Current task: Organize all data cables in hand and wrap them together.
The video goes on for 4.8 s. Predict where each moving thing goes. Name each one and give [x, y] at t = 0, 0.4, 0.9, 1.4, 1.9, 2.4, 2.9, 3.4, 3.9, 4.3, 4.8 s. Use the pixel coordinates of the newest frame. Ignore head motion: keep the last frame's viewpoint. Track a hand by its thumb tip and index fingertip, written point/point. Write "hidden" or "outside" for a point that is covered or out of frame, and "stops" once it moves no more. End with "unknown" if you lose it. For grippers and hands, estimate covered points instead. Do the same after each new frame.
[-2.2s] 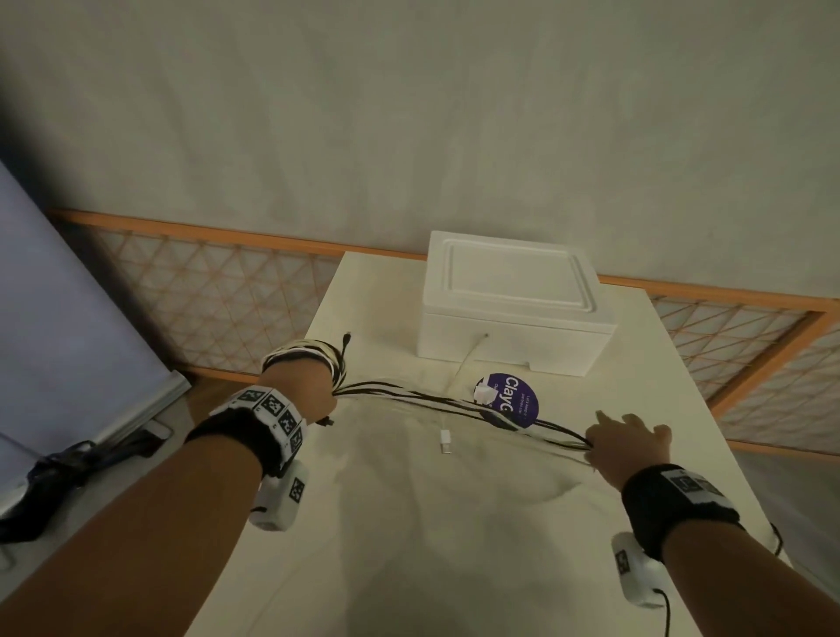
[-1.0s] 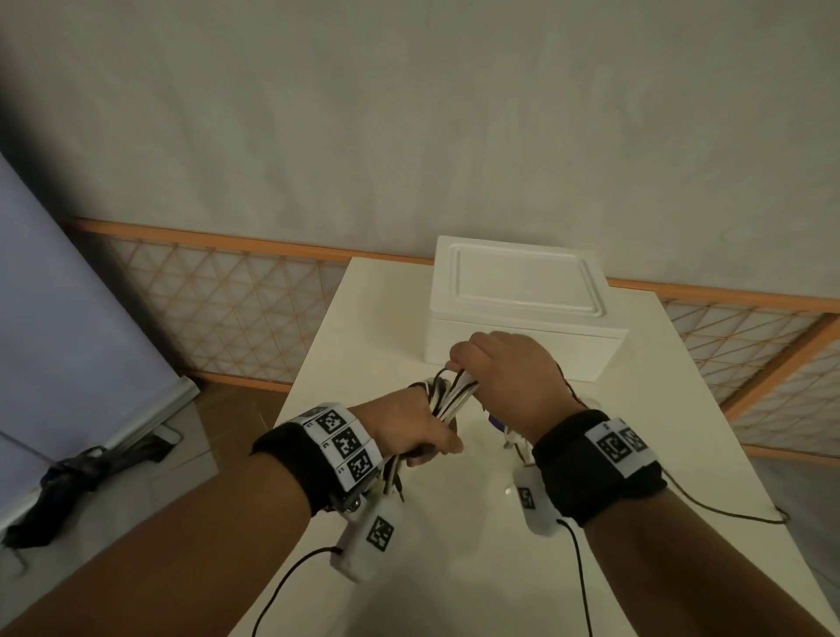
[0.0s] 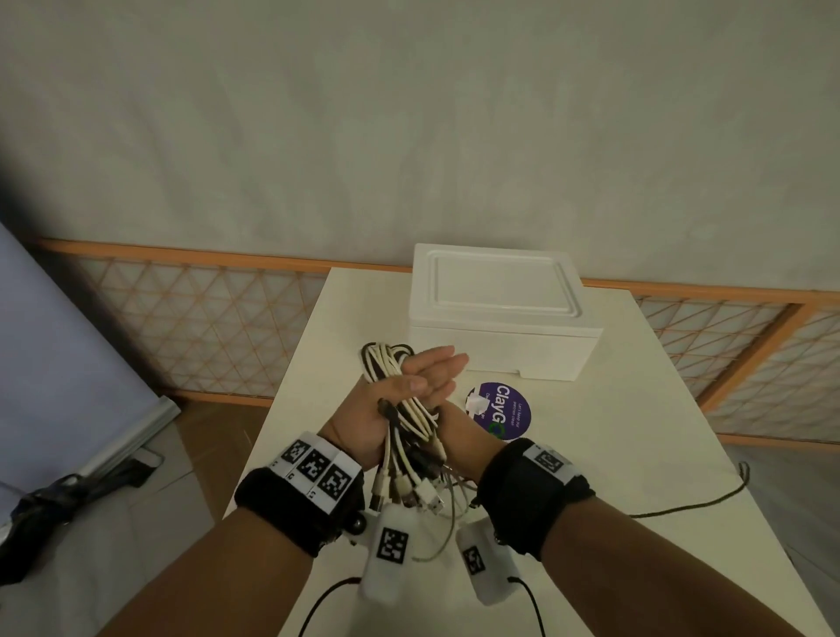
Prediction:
bundle of black and white data cables: [407, 414] [388, 417] [373, 407] [382, 376] [392, 410] [395, 429] [377, 406] [397, 409] [382, 406] [386, 402] [392, 401]
left hand: [432, 384]/[461, 353] [408, 369]/[408, 341] [400, 374]/[414, 341] [416, 390]/[424, 346] [443, 440]/[391, 446] [394, 450]/[382, 442] [379, 427]/[367, 428] [394, 430]/[386, 435] [392, 425]/[372, 427] [420, 412]/[417, 392] [421, 378]/[419, 380]

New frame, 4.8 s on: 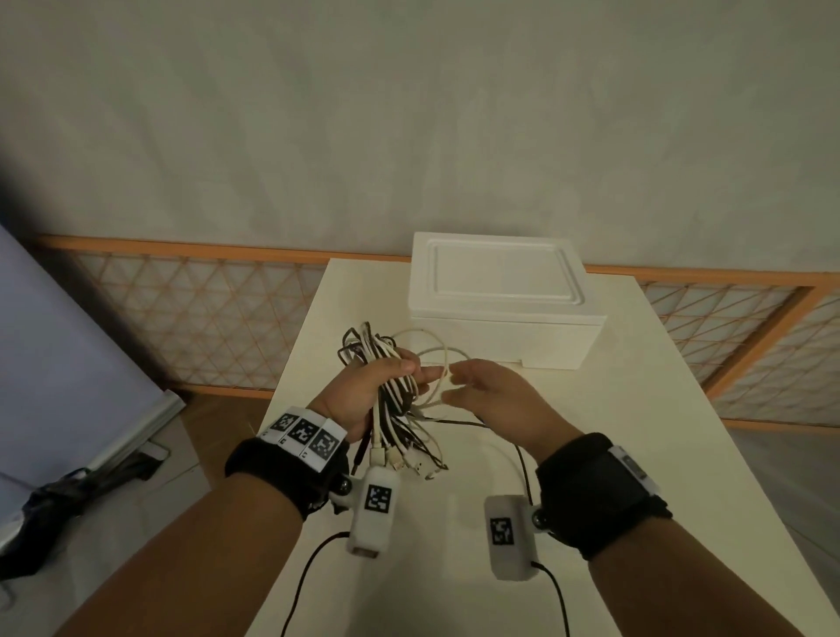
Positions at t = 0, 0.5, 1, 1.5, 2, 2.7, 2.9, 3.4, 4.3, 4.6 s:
bundle of black and white data cables: [390, 394] [399, 394] [427, 426] [387, 388] [394, 394] [359, 410] [365, 404] [383, 405] [381, 394] [404, 410]
left hand: [419, 370]/[417, 372] [436, 422]/[435, 402] [409, 466]/[403, 454] [380, 418]/[365, 417] [392, 429]/[383, 423] [383, 370]/[378, 383] [364, 370]/[342, 392] [387, 385]/[358, 402] [366, 395]/[402, 410] [361, 382]/[374, 399]
right hand: [443, 392]/[447, 368] [420, 379]/[415, 347] [413, 432]/[403, 391] [444, 430]/[434, 415] [419, 420]/[425, 397] [445, 439]/[445, 432] [462, 437]/[463, 426] [431, 442]/[461, 330] [438, 396]/[426, 376] [480, 383]/[470, 375]

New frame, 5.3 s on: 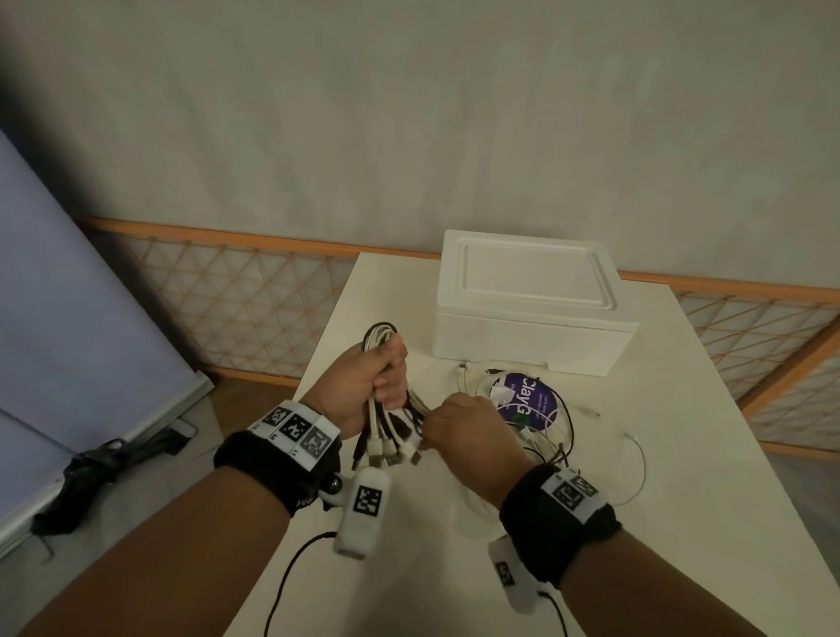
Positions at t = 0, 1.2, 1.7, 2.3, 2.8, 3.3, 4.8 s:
bundle of black and white data cables: [394, 420] [476, 412] [452, 394] [448, 379] [461, 378] [443, 381] [493, 398]
left hand: [410, 333]/[395, 366] [438, 444]/[415, 454] [470, 420]/[455, 426] [475, 399]/[439, 422] [511, 414]/[530, 414] [459, 404]/[501, 334] [510, 459]/[490, 469]
right hand: [427, 442]/[434, 451] [539, 410]/[548, 401] [450, 365]/[476, 377] [452, 346]/[480, 363] [437, 343]/[448, 354] [456, 402]/[441, 388] [527, 371]/[515, 358]

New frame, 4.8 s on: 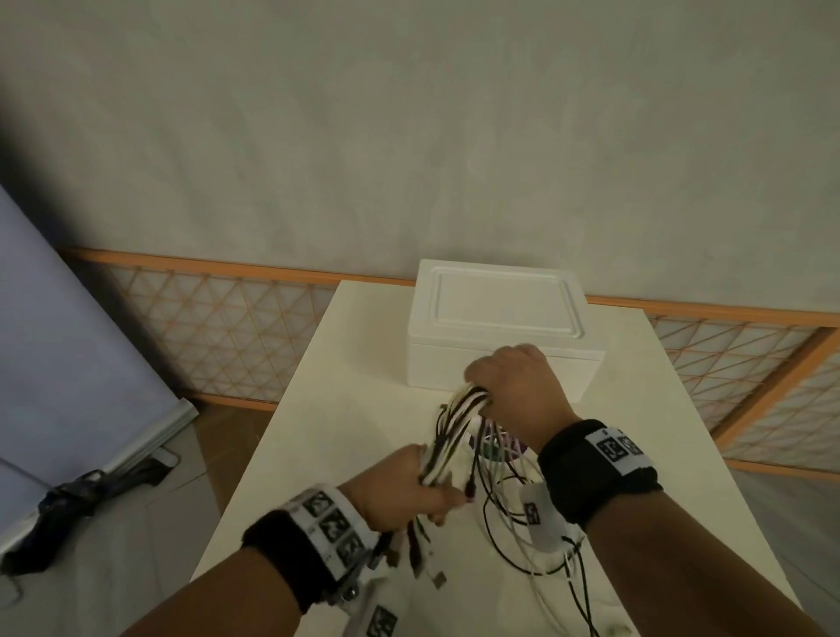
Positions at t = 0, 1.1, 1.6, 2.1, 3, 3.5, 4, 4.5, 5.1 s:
bundle of black and white data cables: [450, 433] [440, 435] [452, 422] [420, 421] [398, 411] [428, 432] [438, 431] [403, 434] [425, 429]
left hand: [464, 497]/[442, 508] [411, 435]/[403, 427] [487, 476]/[464, 482] [465, 417]/[470, 379] [428, 424]/[412, 363] [447, 485]/[434, 443] [452, 470]/[448, 461] [382, 446]/[371, 433] [417, 452]/[415, 441]
right hand: [486, 405]/[475, 392] [459, 451]/[467, 448] [446, 377]/[447, 378] [438, 430]/[425, 399] [462, 446]/[457, 446] [439, 435]/[454, 430] [457, 405]/[460, 378] [578, 450]/[564, 442] [447, 484]/[446, 396]

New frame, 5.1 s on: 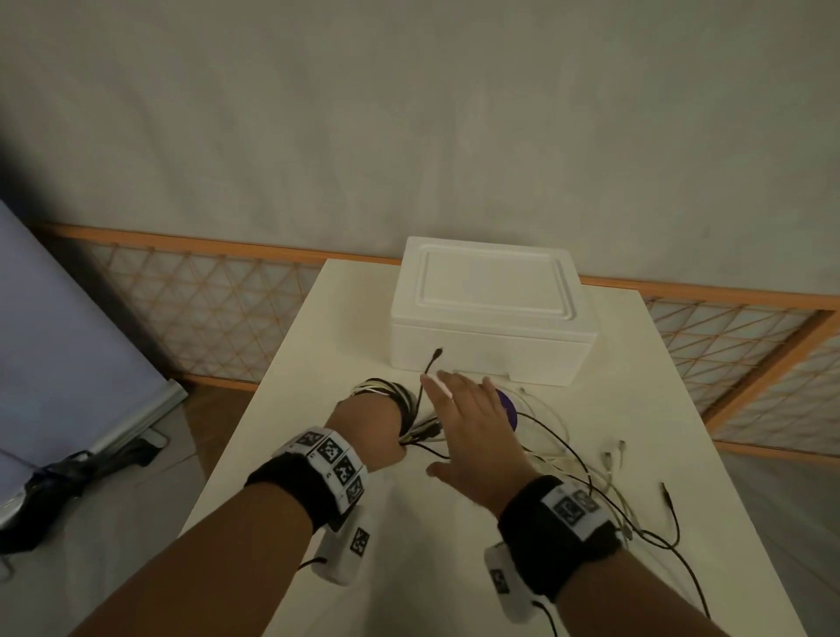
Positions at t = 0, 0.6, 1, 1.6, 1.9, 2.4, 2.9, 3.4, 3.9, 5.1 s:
bundle of black and white data cables: [407, 414] [402, 428] [430, 444] [398, 416] [393, 417] [408, 397] [411, 382] [403, 376] [355, 426] [419, 444]
left hand: [398, 438]/[396, 426] [401, 455]/[394, 439] [451, 511]/[445, 508] [420, 408]/[442, 405] [425, 441]/[443, 418] [441, 420]/[445, 354] [441, 400]/[430, 344] [429, 394]/[418, 345] [369, 420]/[356, 432] [458, 483]/[454, 476]
right hand: [427, 471]/[427, 380] [448, 423]/[445, 418] [452, 387]/[443, 381] [415, 441]/[409, 426] [422, 459]/[430, 471] [416, 445]/[402, 425] [424, 448]/[415, 441] [431, 439]/[430, 440] [431, 456]/[434, 459] [409, 386]/[424, 357]

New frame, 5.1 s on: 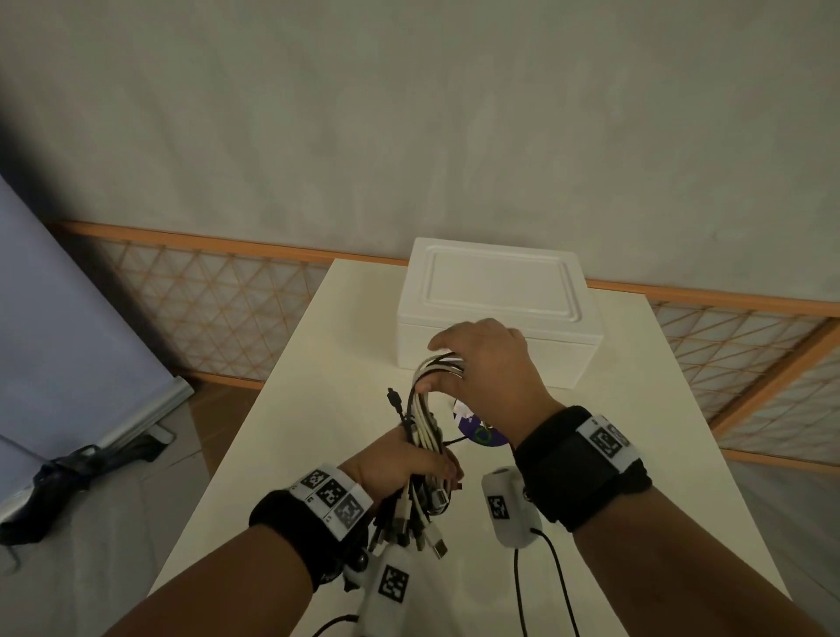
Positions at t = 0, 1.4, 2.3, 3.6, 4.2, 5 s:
bundle of black and white data cables: [424, 440] [407, 424] [417, 408] [421, 397] [390, 425] [393, 429]
left hand: [461, 479]/[458, 472] [437, 446]/[447, 425] [449, 461]/[441, 438] [445, 457]/[445, 438] [425, 414]/[421, 417] [415, 398]/[427, 412]
right hand: [414, 382]/[430, 354] [399, 395]/[418, 426] [410, 395]/[415, 389] [435, 398]/[419, 392] [423, 448]/[418, 440] [406, 441]/[415, 436]

